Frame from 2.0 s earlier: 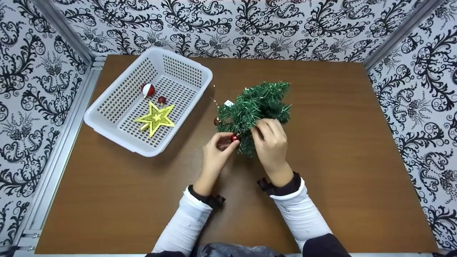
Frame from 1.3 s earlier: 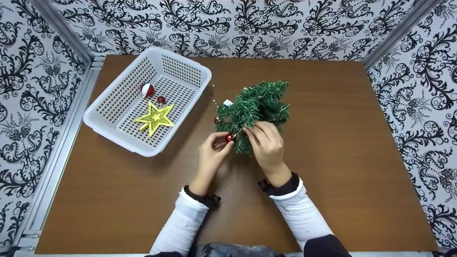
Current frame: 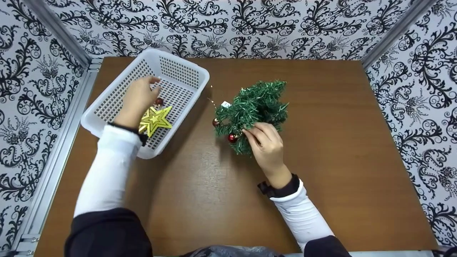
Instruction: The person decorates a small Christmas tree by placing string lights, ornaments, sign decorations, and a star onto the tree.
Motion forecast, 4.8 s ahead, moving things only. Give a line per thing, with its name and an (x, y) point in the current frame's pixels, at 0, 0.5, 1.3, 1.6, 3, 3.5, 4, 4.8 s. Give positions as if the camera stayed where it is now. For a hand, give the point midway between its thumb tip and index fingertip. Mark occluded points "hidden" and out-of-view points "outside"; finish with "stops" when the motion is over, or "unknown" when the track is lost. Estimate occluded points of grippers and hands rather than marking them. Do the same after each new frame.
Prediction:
small red bauble: (159, 102) (159, 102) hidden hidden (198, 122) (207, 145) (206, 149) (207, 151)
left hand: (161, 86) (162, 93) (157, 108) (158, 100) (201, 123) (210, 147) (208, 150) (209, 153)
right hand: (247, 132) (248, 131) (248, 132) (248, 131) (247, 132) (250, 133) (297, 132) (261, 138)

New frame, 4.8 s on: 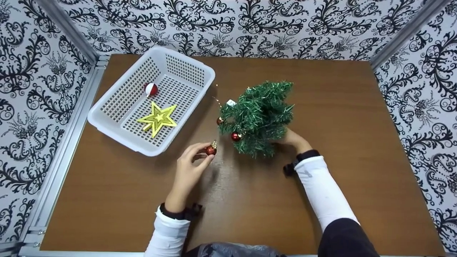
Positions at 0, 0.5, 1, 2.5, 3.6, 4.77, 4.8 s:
small red bauble: (211, 150) (214, 152) (218, 154) (233, 167) (231, 152) (241, 139) (241, 139)
left hand: (213, 152) (217, 153) (221, 156) (236, 168) (235, 154) (244, 141) (244, 141)

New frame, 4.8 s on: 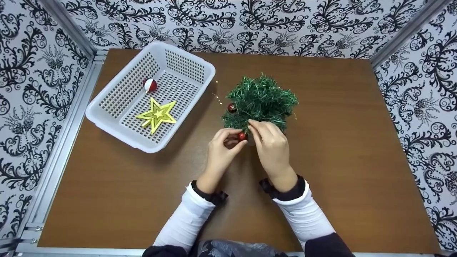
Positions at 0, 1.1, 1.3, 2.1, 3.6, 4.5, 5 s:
red and white ball ornament: (150, 85) (150, 85) (150, 85) (150, 85) hidden (182, 76) (210, 127)
left hand: (245, 139) (244, 142) (243, 143) (184, 97) (154, 99) (187, 78) (212, 126)

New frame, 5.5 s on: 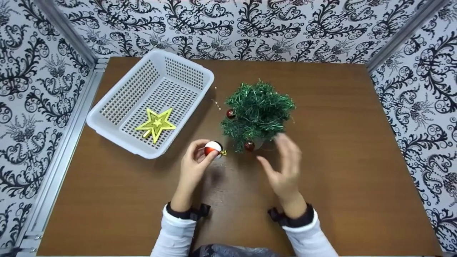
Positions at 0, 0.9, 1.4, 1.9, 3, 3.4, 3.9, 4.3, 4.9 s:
red and white ball ornament: (213, 149) (210, 150) (209, 150) (220, 152) (233, 160) (235, 160) (234, 160) (232, 159) (230, 158)
left hand: (214, 148) (210, 149) (209, 149) (219, 153) (232, 160) (235, 160) (235, 160) (233, 158) (231, 158)
right hand: (269, 147) (261, 141) unknown

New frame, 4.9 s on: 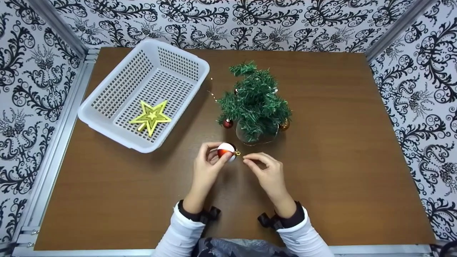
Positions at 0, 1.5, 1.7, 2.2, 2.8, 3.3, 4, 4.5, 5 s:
red and white ball ornament: (226, 151) (231, 131) (232, 133) (232, 139) (236, 137) (237, 136) (237, 138) stops
left hand: (227, 151) (233, 127) (233, 130) (233, 136) (236, 134) (237, 135) (237, 137) (227, 140) (173, 103)
right hand: (246, 161) (248, 115) (249, 117) (246, 124) (248, 124) (248, 126) stops

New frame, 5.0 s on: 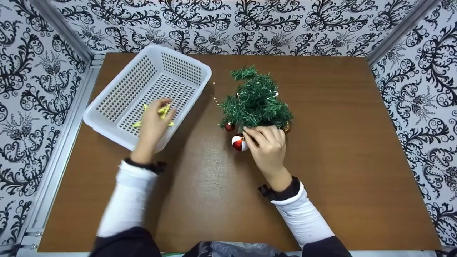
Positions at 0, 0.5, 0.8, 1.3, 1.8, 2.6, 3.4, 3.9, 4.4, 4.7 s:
gold star tree topper: (155, 117) (155, 117) (155, 117) (155, 117) (162, 112) (172, 80) (226, 134) (239, 134) (245, 134) (258, 124)
left hand: (175, 107) (157, 106) (156, 111) (159, 123) (153, 120) (170, 88) (219, 134) (230, 137) (235, 146) (245, 130)
right hand: (247, 131) (246, 131) (246, 132) (246, 132) (247, 132) (244, 139) (245, 145) (251, 142) (262, 141) (272, 135)

